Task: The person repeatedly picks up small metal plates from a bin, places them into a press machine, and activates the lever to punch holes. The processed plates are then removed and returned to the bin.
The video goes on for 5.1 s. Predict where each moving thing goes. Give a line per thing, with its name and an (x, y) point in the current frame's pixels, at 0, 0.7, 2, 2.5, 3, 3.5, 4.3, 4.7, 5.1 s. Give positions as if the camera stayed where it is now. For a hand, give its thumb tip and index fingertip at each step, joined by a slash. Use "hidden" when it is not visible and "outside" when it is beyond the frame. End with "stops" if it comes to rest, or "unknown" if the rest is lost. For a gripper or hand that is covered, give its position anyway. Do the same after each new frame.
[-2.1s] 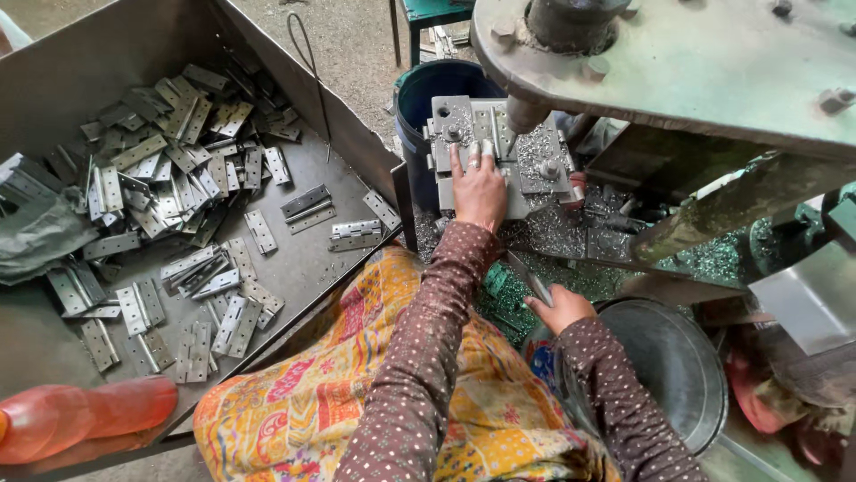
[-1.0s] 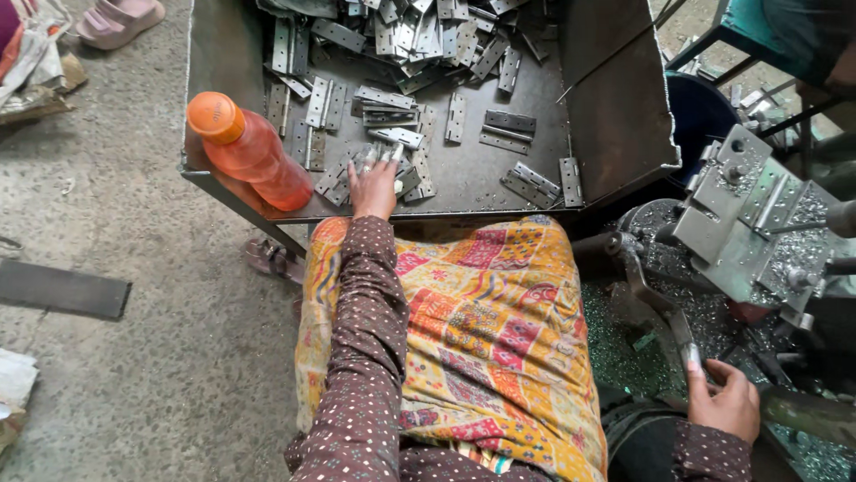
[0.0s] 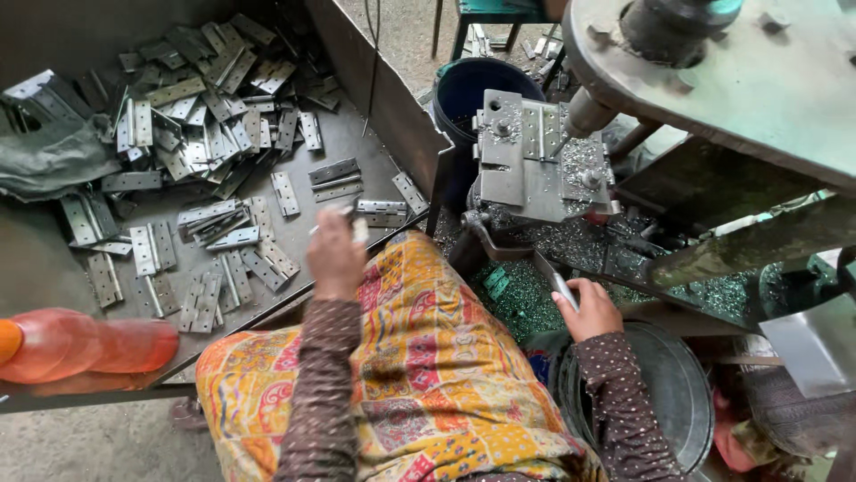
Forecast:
metal lever handle: (551, 276) (558, 285) (540, 292) (536, 296) (557, 284) (558, 282) (554, 286) (546, 293) (542, 298)
steel hinge plate: (542, 131) (542, 131) (540, 97) hidden hidden hidden hidden hidden hidden
steel hinge plate: (345, 218) (544, 189) (539, 140) (541, 129) (550, 207) (540, 175) (543, 178) (541, 175) (541, 163)
left hand: (354, 236)/(339, 217) (554, 226)/(537, 203) (538, 171)/(532, 169) (540, 170)/(530, 178) (546, 232)/(545, 212) (551, 200)/(549, 190) (544, 198)/(537, 168) (538, 199)/(532, 189) (533, 192)/(530, 191)
right hand: (555, 294)/(571, 286) (553, 298)/(568, 288) (538, 316)/(558, 318) (533, 317)/(548, 322) (572, 289)/(583, 284) (578, 291)/(585, 288) (567, 296)/(579, 295) (541, 316)/(565, 320) (537, 318)/(556, 321)

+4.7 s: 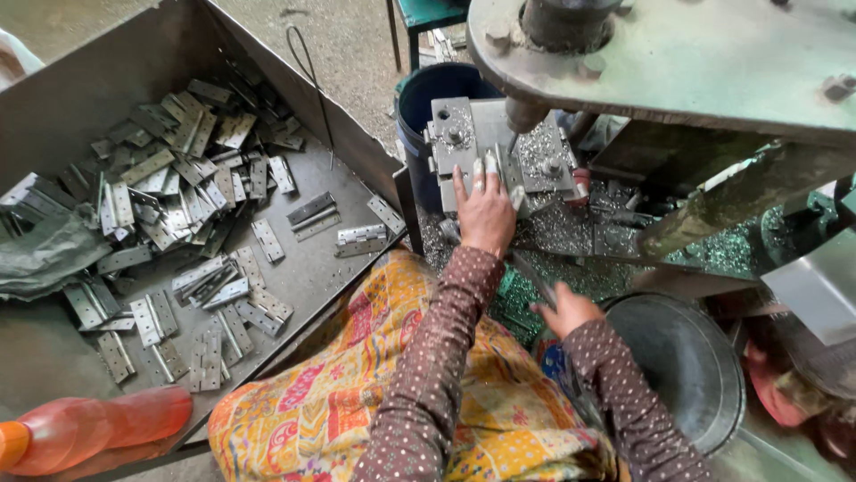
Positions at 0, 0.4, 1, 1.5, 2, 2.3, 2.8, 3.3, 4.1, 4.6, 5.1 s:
metal lever handle: (535, 281) (534, 286) (537, 279) (550, 273) (551, 274) (545, 273) (541, 279) (541, 279) (542, 277) (537, 292) (535, 278)
steel hinge plate: (499, 169) (497, 156) (495, 132) (495, 130) (495, 130) (495, 130) (495, 130) (495, 130) (495, 130) (494, 120) (485, 99)
steel hinge plate: (206, 360) (206, 360) (206, 360) (206, 360) (204, 356) (211, 344) (229, 343) (325, 232) (503, 182) (502, 170) (495, 150)
left hand: (501, 192)/(495, 183) (495, 186)/(493, 186) (494, 172)/(492, 179) (338, 267)/(321, 247) (216, 343)/(209, 343) (222, 345)/(203, 341) (227, 356)/(214, 357) (343, 245)/(322, 244) (521, 204)/(500, 184) (507, 196)/(502, 177) (502, 183)/(495, 173)
right hand: (535, 304)/(560, 304) (532, 308)/(553, 306) (539, 305)/(560, 304) (552, 300)/(574, 291) (549, 297)/(573, 294) (543, 299)/(565, 290) (541, 303)/(560, 294) (541, 304)/(561, 297) (539, 300)/(562, 288) (536, 312)/(552, 304) (536, 302)/(558, 299)

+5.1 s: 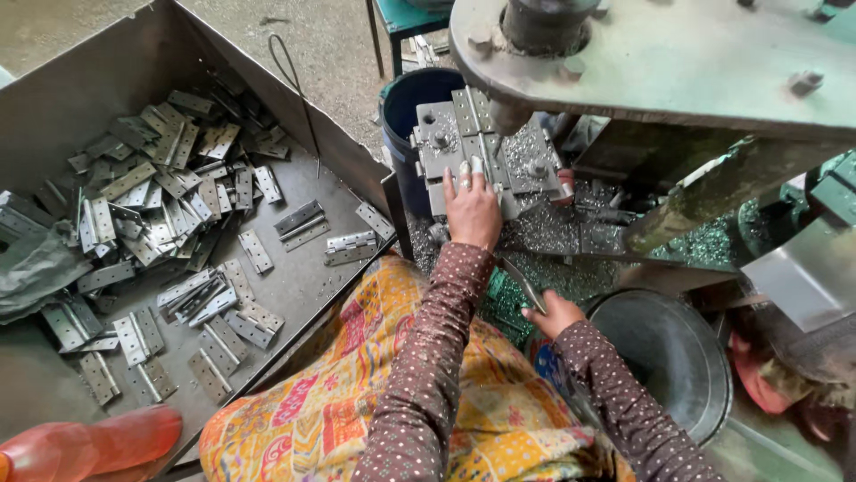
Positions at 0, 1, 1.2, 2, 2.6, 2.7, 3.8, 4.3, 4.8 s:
metal lever handle: (523, 285) (523, 292) (522, 291) (527, 282) (526, 277) (525, 280) (524, 296) (524, 294) (538, 295)
steel hinge plate: (483, 159) (485, 156) (482, 140) (505, 220) (469, 182) (486, 193) (489, 163) (483, 146) (484, 142)
left hand: (489, 191)/(483, 182) (486, 192)/(484, 194) (487, 180)/(483, 189) (503, 226)/(501, 222) (476, 211)/(454, 188) (486, 220)/(478, 197) (492, 203)/(489, 203) (488, 197)/(486, 199) (490, 201)/(489, 188)
right hand: (524, 310)/(546, 306) (524, 315)/(543, 313) (524, 317)/(543, 317) (543, 282)/(556, 275) (541, 287)/(550, 282) (539, 286)/(550, 282) (520, 326)/(539, 321) (522, 321)/(542, 320) (529, 322)/(551, 331)

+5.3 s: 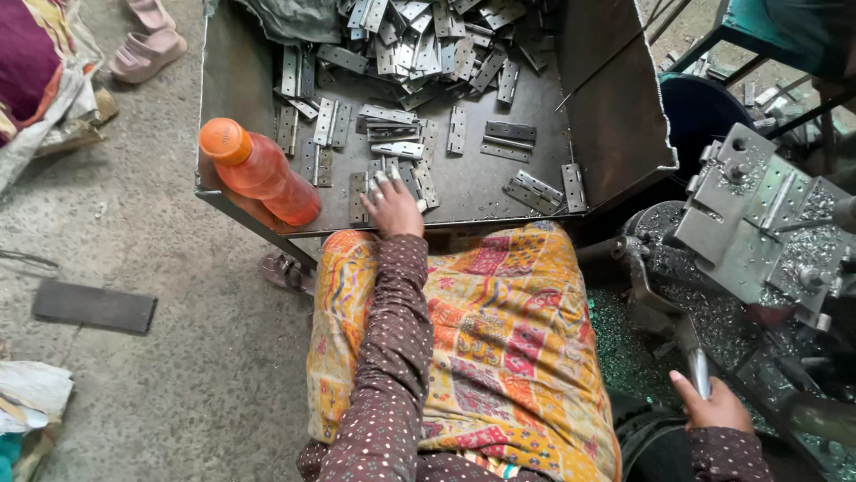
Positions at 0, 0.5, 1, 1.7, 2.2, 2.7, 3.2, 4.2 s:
metal lever handle: (693, 352) (691, 357) (675, 350) (674, 355) (653, 357) (657, 354) (654, 353) (680, 357)
steel hinge plate: (777, 198) (777, 198) (777, 198) (780, 187) (778, 184) (787, 171) hidden hidden
steel hinge plate: (385, 175) (378, 181) (715, 198) (792, 247) (786, 241) (791, 228) (800, 205) (819, 312)
left hand: (405, 191)/(392, 172) (379, 189)/(374, 188) (651, 231)/(666, 214) (736, 268)/(737, 245) (724, 265)/(729, 245) (728, 252)/(724, 242) (731, 244)/(713, 242) (737, 307)/(745, 297)
right hand: (672, 373)/(691, 398) (671, 376)/(689, 393) (655, 370)/(675, 386) (656, 368)/(676, 385) (632, 374)/(647, 383) (638, 372)/(656, 389) (636, 371)/(652, 387) (663, 366)/(681, 379)

